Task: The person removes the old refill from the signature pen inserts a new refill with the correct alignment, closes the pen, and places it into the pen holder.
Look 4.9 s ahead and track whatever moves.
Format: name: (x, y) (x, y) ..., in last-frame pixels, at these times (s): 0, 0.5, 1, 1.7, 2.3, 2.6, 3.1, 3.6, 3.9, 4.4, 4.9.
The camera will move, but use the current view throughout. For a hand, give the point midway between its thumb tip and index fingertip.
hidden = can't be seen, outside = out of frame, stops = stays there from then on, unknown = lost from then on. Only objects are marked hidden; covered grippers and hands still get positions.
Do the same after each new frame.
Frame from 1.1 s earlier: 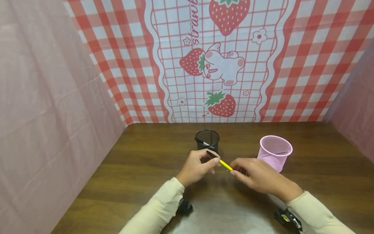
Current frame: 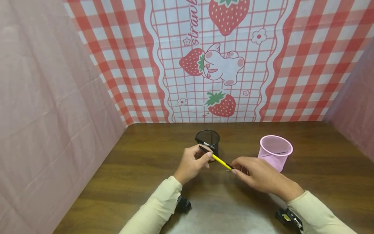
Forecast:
yellow and black pen: (216, 158) (212, 155) (204, 145) (200, 138) (201, 139) (202, 140) (203, 143) stops
left hand: (216, 153) (211, 149) (203, 141) (199, 137) (200, 138) (202, 139) stops

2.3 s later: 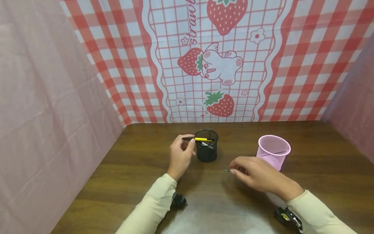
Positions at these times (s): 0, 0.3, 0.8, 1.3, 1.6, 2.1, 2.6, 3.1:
left hand: (198, 138) (200, 139) (201, 141) (201, 141) (200, 140) (200, 140) (199, 141) (202, 145)

